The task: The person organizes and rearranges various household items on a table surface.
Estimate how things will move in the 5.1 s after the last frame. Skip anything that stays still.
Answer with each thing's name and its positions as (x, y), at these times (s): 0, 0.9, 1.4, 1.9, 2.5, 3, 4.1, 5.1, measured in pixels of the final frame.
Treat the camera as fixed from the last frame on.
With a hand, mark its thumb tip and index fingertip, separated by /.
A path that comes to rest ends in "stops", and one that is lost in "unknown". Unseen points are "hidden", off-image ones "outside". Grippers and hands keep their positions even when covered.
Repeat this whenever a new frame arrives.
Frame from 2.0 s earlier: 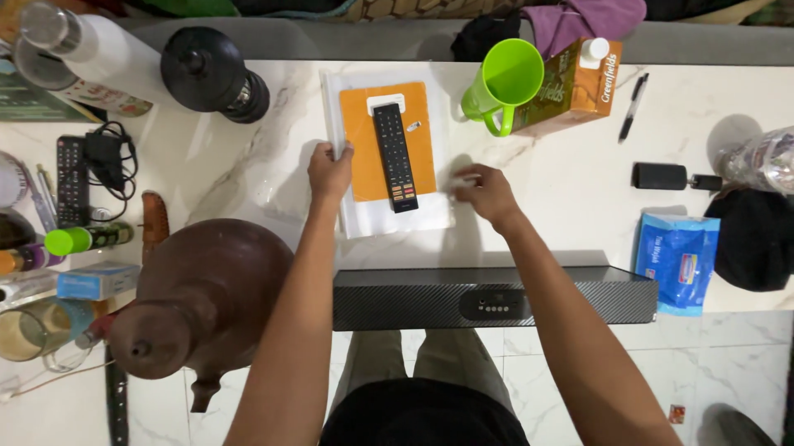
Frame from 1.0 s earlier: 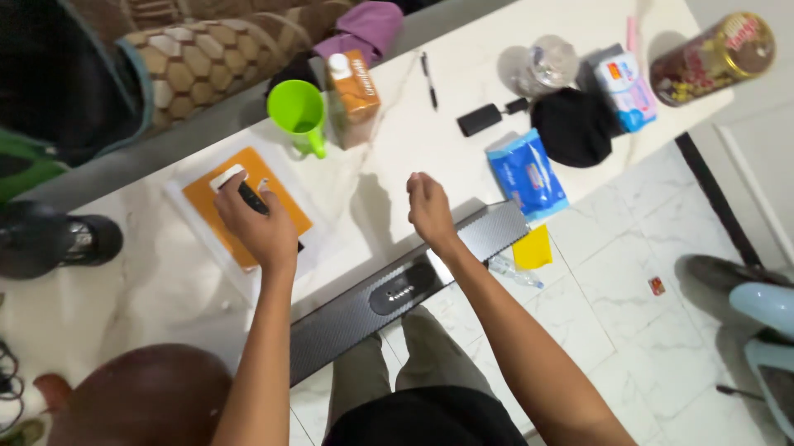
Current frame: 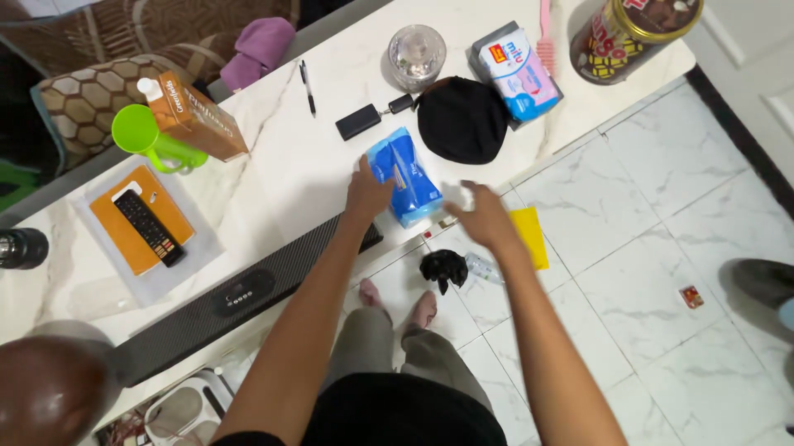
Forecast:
blue tissue pack: (404, 177) (331, 190) (249, 230) (297, 240) (280, 263) (257, 285) stops
small black dongle with plug: (367, 119) (367, 119) (367, 119) (367, 119) (367, 119) (367, 119) (401, 115) (466, 73)
clear glass jar lid: (417, 53) (417, 53) (417, 53) (417, 53) (417, 53) (417, 53) (472, 70) (516, 50)
left hand: (392, 175)/(366, 153) (272, 229)/(262, 224) (206, 304)/(194, 301) (220, 281)/(211, 275) (214, 276)/(201, 273) (348, 170)/(331, 152) (403, 122)/(396, 127) (467, 93)/(449, 70)
right hand: (448, 203)/(468, 178) (342, 183)/(344, 175) (248, 216)/(241, 206) (294, 252)/(280, 217) (286, 236)/(279, 213) (425, 154)/(430, 141) (469, 73)/(473, 63) (528, 29)/(529, 38)

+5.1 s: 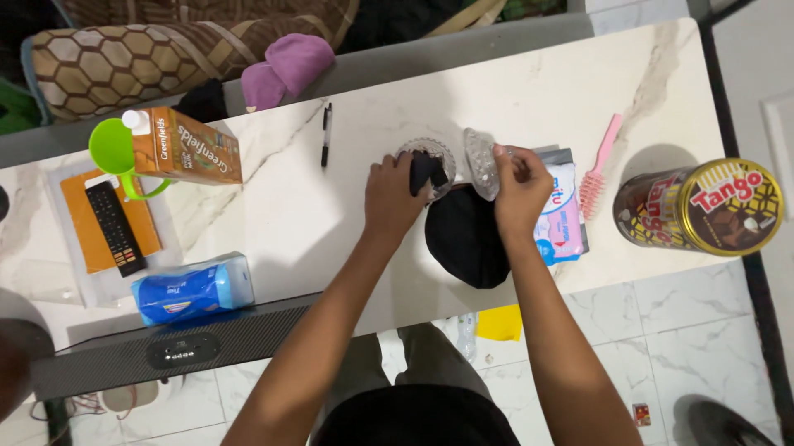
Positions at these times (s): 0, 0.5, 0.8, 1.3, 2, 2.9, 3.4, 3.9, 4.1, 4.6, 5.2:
small black dongle with plug: (424, 171) (437, 160) hidden hidden hidden hidden hidden hidden hidden hidden hidden
clear glass jar lid: (481, 164) (475, 161) (468, 161) (444, 167) (429, 171) (441, 166) stops
black pen: (326, 134) (326, 134) (326, 134) (326, 134) (326, 134) (370, 128) (254, 217) outside outside outside hidden
left hand: (426, 184)/(413, 156) (432, 170)/(425, 156) (433, 156)/(435, 156) (426, 194)/(416, 158) (415, 187)/(406, 163) (317, 204)/(315, 191) (91, 286)/(97, 275) outside outside outside outside
right hand: (498, 149)/(499, 154) (491, 147)/(491, 153) (485, 147)/(484, 157) (452, 159)/(460, 155) (425, 172)/(438, 162) (348, 163)/(356, 145) (254, 244)/(257, 233) outside outside outside outside

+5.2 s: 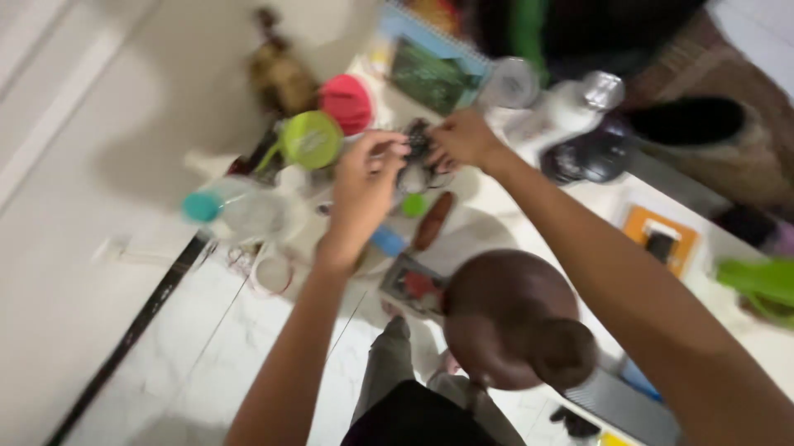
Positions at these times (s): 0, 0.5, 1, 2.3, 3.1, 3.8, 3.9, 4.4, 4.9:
black remote with colored buttons: (658, 250) (658, 250) (658, 250) (481, 173) (430, 190) (437, 183) stops
small bottle with green cap: (413, 204) (413, 204) (413, 204) (413, 204) (398, 207) (416, 190) (444, 189) (500, 173) (495, 183)
left hand: (395, 150)/(399, 141) (763, 318)/(756, 302) (743, 384)/(732, 372) (413, 179)/(402, 166) (391, 217)/(393, 201) (419, 203)/(416, 186) (446, 199)/(441, 184) (493, 184)/(494, 168) (589, 215)/(612, 170)
right hand: (426, 127)/(434, 149) (793, 352)/(756, 345) outside/(775, 420) (472, 190)/(490, 155) (414, 185)/(459, 139) (467, 191)/(483, 161) (481, 192)/(495, 169) (551, 212)/(554, 199) (648, 269)/(640, 264)

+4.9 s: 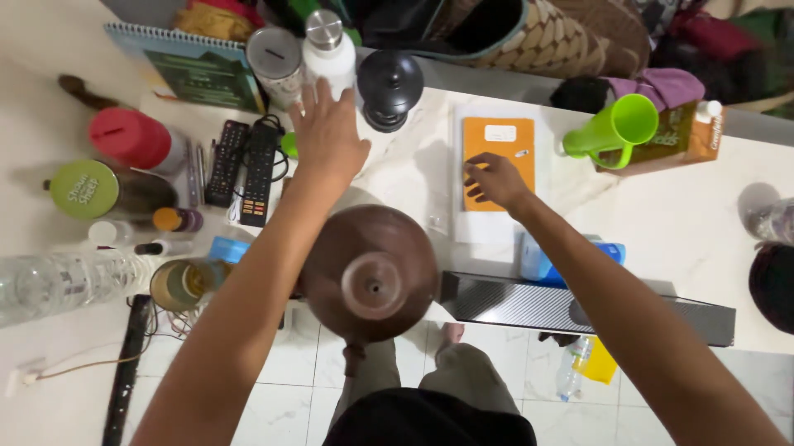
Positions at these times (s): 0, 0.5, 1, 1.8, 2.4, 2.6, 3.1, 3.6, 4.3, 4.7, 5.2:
orange notebook with clear plastic sleeves: (496, 167) (496, 167) (489, 176) (497, 113) (462, 117) (481, 106) (578, 157) (618, 234) (631, 229) (565, 190) (515, 169)
small clear plastic wrapper: hidden hidden hidden (457, 243) (485, 219) (579, 186) (601, 145) (680, 216) hidden hidden hidden
left hand: (362, 140)/(346, 88) (487, 166)/(460, 141) (466, 183)/(429, 171) (473, 108)/(462, 106) (441, 114)/(433, 99) (461, 125)/(454, 109) (546, 182)/(545, 162) (605, 260)/(589, 203) (650, 261)/(596, 218) (586, 208)/(550, 172) (536, 176)/(509, 154)
right hand: (467, 167)/(467, 165) (543, 184)/(550, 181) (532, 187)/(541, 184) (473, 206)/(470, 185) (486, 219)/(485, 216) (569, 212)/(569, 201) (595, 198)/(615, 158) (661, 261)/(638, 226) (640, 272)/(658, 263) (569, 261)/(589, 227) (620, 178)/(621, 175)

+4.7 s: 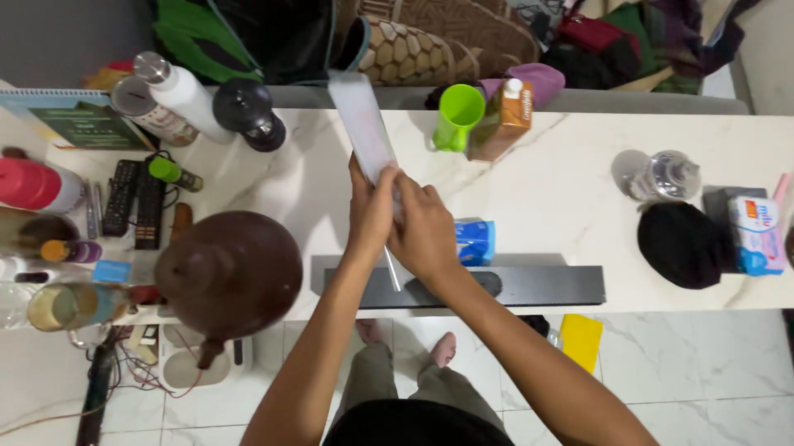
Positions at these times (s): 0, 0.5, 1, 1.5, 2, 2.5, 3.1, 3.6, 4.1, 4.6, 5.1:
orange notebook with clear plastic sleeves: (370, 155) (352, 151) (367, 151) (382, 134) (449, 133) (438, 159) (421, 140) (488, 125) (716, 123) (756, 150) (759, 162)
green plastic mug: (458, 115) (458, 115) (452, 142) (455, 120) (466, 160) (394, 129) (411, 157) (504, 170) (719, 180) (743, 169) (750, 180)
Mitu wipes pack with gray packet: (751, 233) (751, 233) (751, 233) (751, 233) (751, 233) (751, 233) (751, 233) (751, 233) (751, 233) (768, 211) (754, 226)
left hand: (391, 167)/(368, 145) (364, 152)/(349, 140) (381, 156)/(363, 148) (402, 154)/(387, 146) (429, 167)/(422, 124) (418, 186)/(416, 152) (426, 173)/(414, 152) (499, 179)/(469, 159) (713, 170)/(684, 141) (757, 191)/(731, 169) (765, 198)/(742, 181)
right hand: (389, 218)/(395, 182) (467, 146)/(479, 145) (461, 173)/(453, 184) (475, 149)/(464, 161) (486, 142)/(475, 156) (469, 156)/(453, 157) (567, 196)/(551, 195) (639, 213)/(623, 213) (695, 231)/(680, 230) (715, 236)/(781, 215) (707, 245)/(773, 220)

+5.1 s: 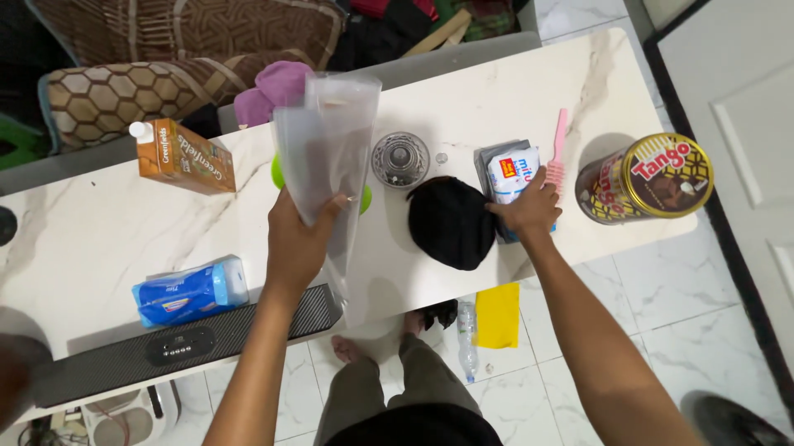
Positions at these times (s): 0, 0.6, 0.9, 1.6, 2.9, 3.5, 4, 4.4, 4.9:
orange notebook with clear plastic sleeves: (326, 161) (191, 170) outside outside outside (246, 228) (285, 204) (299, 204) (315, 201)
green plastic mug: (320, 183) (180, 192) outside outside outside (197, 218) (241, 208) (261, 215) (277, 216)
Mitu wipes pack with gray packet: (515, 182) (481, 109) (166, 178) (136, 238) (165, 278) stops
brown Greenfields milk carton: (184, 157) (184, 157) (184, 157) (184, 157) (198, 174) (335, 244) (409, 259) stops
left hand: (342, 198)/(330, 182) (214, 211)/(197, 192) outside outside (3, 246)/outside (251, 256)/(235, 232) (294, 241)/(274, 216) (319, 238)/(301, 220) (335, 234)/(317, 219)
right hand: (489, 210)/(548, 167) (452, 145)/(506, 79) (218, 220)/(195, 119) (183, 259)/(136, 208) (229, 181)/(242, 126) (342, 257)/(365, 213) (548, 187)/(569, 175) (630, 177)/(710, 157) (614, 196)/(696, 170)

